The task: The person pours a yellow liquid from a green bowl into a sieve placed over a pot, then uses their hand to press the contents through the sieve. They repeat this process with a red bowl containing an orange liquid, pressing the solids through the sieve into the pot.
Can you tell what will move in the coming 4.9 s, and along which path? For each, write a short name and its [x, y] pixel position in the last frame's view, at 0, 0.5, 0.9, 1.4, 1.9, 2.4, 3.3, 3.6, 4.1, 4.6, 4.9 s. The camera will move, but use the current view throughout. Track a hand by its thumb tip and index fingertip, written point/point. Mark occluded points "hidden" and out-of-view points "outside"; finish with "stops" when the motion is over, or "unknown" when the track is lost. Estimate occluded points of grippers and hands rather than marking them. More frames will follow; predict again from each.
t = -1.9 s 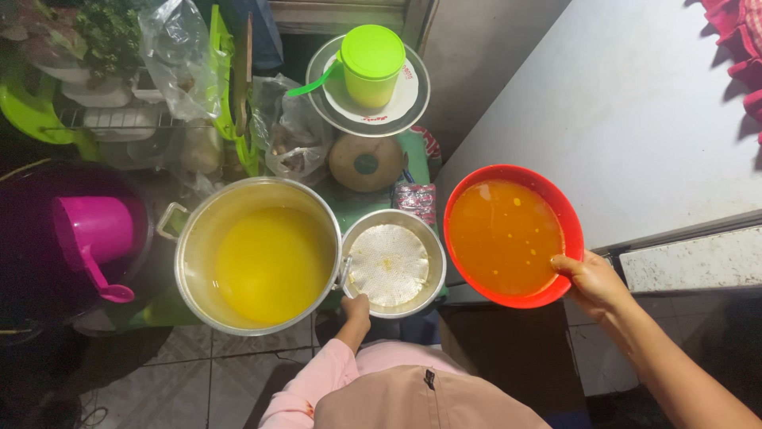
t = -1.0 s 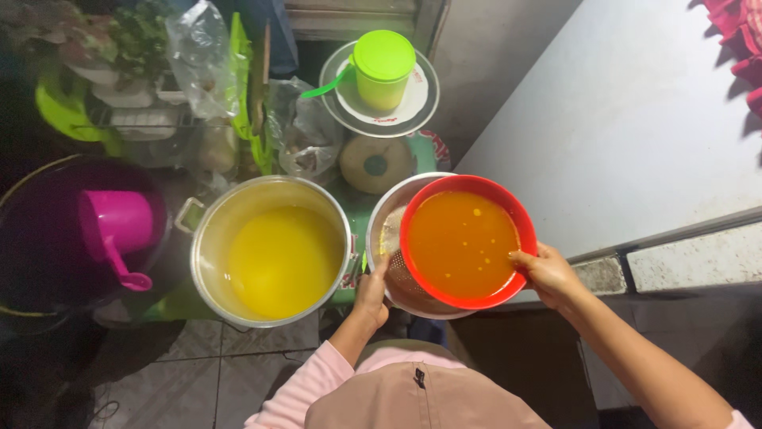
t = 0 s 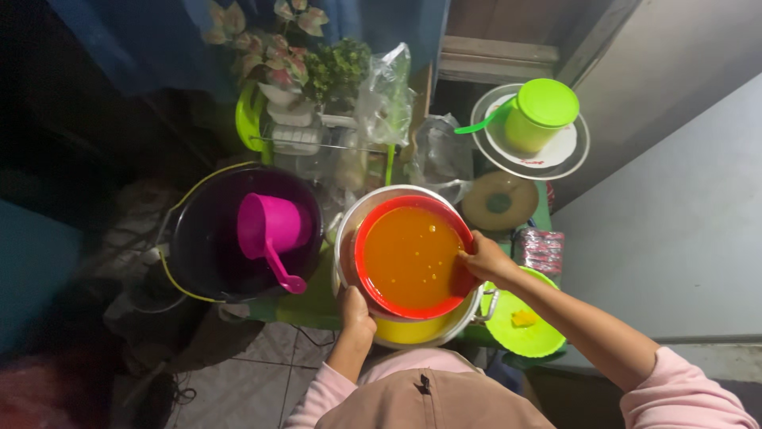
red plastic bowl: [416, 257] [411, 248] [424, 259] [423, 260] [423, 258] [422, 259] [422, 259] [421, 259] [416, 257] [414, 242] [418, 241]
left hand: [358, 285]/[355, 267] [356, 268]/[357, 257] [369, 272]/[372, 266] [367, 273]/[369, 265] [364, 275]/[365, 267] [364, 275]/[365, 265] [362, 274]/[364, 264] [363, 271]/[365, 263] [361, 271]/[365, 263] [358, 257]/[362, 251] [361, 254]/[365, 246]
right hand: [456, 253]/[461, 243] [435, 259]/[428, 247] [415, 290]/[397, 278] [430, 284]/[414, 265] [436, 296]/[417, 296] [407, 292]/[388, 278] [435, 302]/[418, 301] [410, 293]/[389, 297] [426, 247]/[422, 236] [456, 223]/[464, 212] [455, 233]/[461, 225]

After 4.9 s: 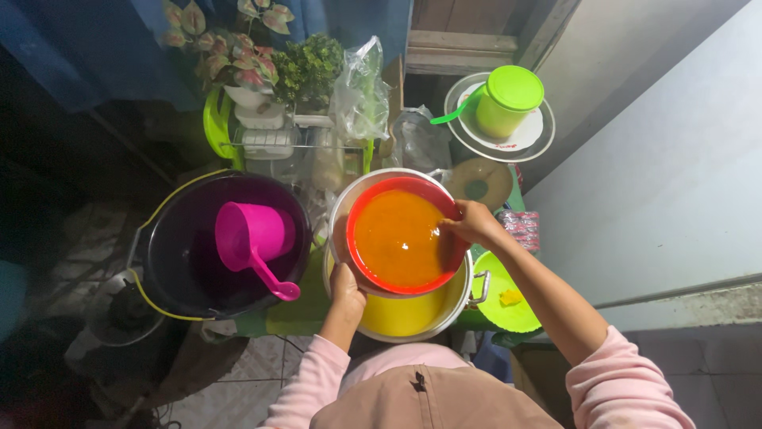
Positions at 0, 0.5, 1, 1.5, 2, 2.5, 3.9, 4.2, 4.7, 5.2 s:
red plastic bowl: [406, 235] [408, 241] [415, 235] [440, 224] [454, 229] [455, 233] [452, 242] stops
round metal sieve: [396, 234] [399, 238] [390, 232] [388, 239] [391, 249] [394, 249] [398, 252] stops
left hand: [348, 255]/[351, 246] [353, 262]/[354, 250] [338, 248]/[344, 243] [340, 259]/[352, 251] [340, 250]/[355, 246] stops
right hand: [443, 223]/[446, 214] [446, 230]/[444, 234] [456, 227]/[451, 231] [480, 215]/[478, 219] [495, 223]/[493, 225] [497, 226]/[494, 228] [493, 230]/[491, 232] stops

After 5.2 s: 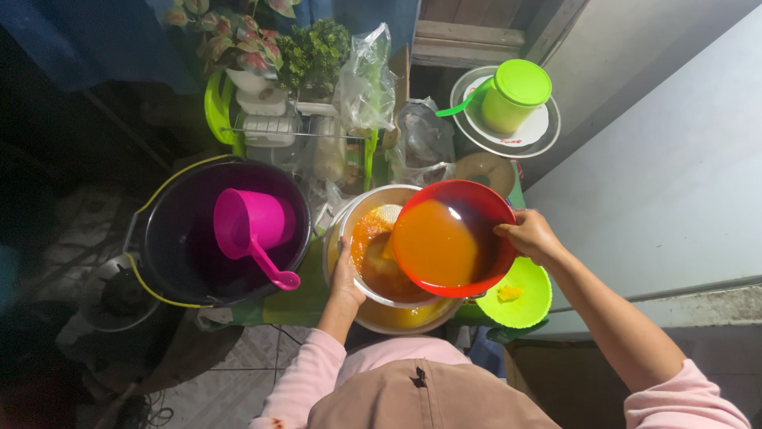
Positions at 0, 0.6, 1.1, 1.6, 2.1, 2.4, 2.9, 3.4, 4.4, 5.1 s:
round metal sieve: [401, 247] [402, 245] [402, 244] [403, 244] [402, 236] [402, 232] [398, 229] [402, 233] [400, 238] [401, 242]
left hand: [342, 236]/[364, 235] [346, 236]/[364, 233] [346, 235]/[367, 233] [348, 233]/[364, 230] [348, 224]/[364, 221] [348, 220]/[363, 217] [345, 219]/[365, 216] [350, 222]/[365, 219] [349, 228]/[365, 225] [350, 230]/[364, 227]
right hand: [496, 227]/[496, 228] [497, 226]/[498, 228] [497, 224]/[499, 226] [498, 223]/[500, 225] [500, 216]/[500, 216] [499, 216]/[499, 215] [498, 215]/[494, 207] [500, 216]/[496, 208] [500, 213]/[495, 205] [498, 212]/[490, 199]

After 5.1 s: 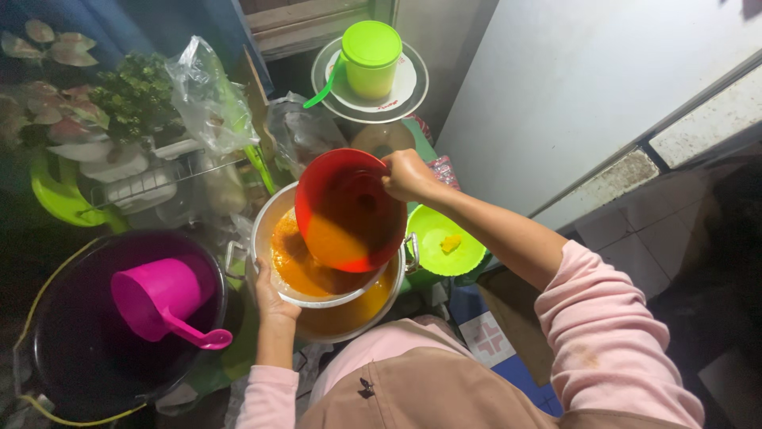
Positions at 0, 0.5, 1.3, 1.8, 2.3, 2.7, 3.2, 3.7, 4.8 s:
red plastic bowl: [350, 210] [346, 210] [344, 206] [340, 208] [336, 203] [331, 202] [336, 198] [339, 195] [342, 190]
right hand: [386, 177]/[375, 167] [379, 180]/[368, 172] [370, 178]/[365, 170] [368, 184]/[366, 169] [373, 194]/[359, 163] [372, 204]/[352, 177] [376, 204]/[355, 180] [377, 203]/[359, 176] [378, 199]/[362, 170]

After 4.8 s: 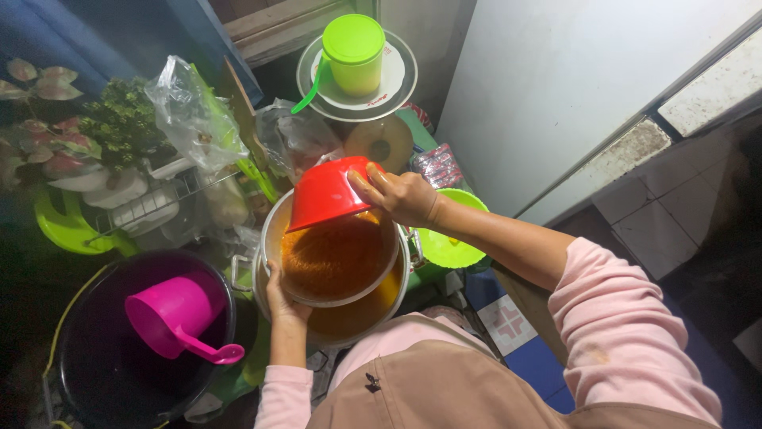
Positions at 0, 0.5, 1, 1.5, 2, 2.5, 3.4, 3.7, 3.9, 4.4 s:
red plastic bowl: [332, 194] [332, 194] [333, 194] [333, 194] [333, 195] [333, 195] [348, 187] [425, 152] [466, 177] [455, 223]
round metal sieve: [330, 241] [330, 240] [331, 240] [331, 241] [332, 241] [333, 240] [332, 244] [334, 243] [332, 224] [322, 220]
right hand: [370, 200]/[350, 173] [369, 201]/[350, 173] [372, 200]/[352, 173] [376, 197]/[353, 173] [379, 196]/[355, 173] [378, 197]/[355, 173] [396, 178]/[379, 151] [465, 166]/[463, 166] [497, 192]/[496, 195] [479, 224]/[480, 232]

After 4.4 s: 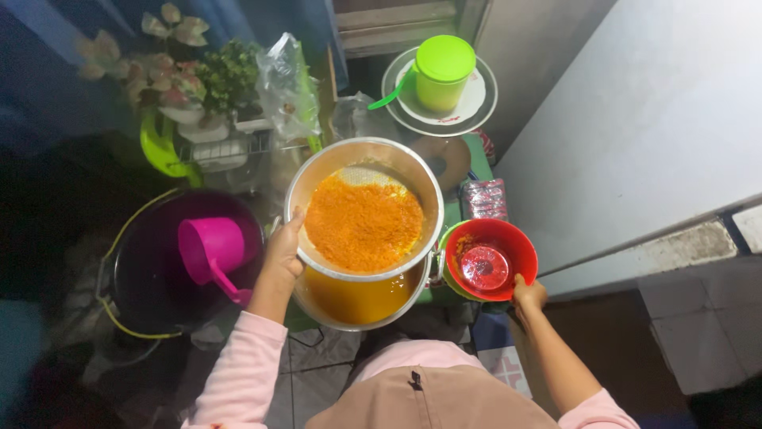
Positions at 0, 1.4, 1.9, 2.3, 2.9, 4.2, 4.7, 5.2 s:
red plastic bowl: [491, 259] [436, 281] stops
round metal sieve: [364, 210] [369, 208] [359, 203] [351, 201] [355, 212] [350, 214] [354, 215] [358, 219]
left hand: [300, 210]/[309, 206] [302, 200]/[315, 195] [284, 188]/[309, 185] [268, 186]/[298, 182] [279, 194]/[307, 190] [278, 201]/[305, 198] [281, 201]/[306, 197] [286, 205]/[310, 200]
right hand: [516, 268]/[514, 276] [352, 243]/[350, 215] [316, 210]/[321, 195] [316, 243]/[310, 223] [346, 249]/[320, 231] [348, 214]/[355, 213] [343, 205]/[360, 207] [349, 206]/[368, 207]

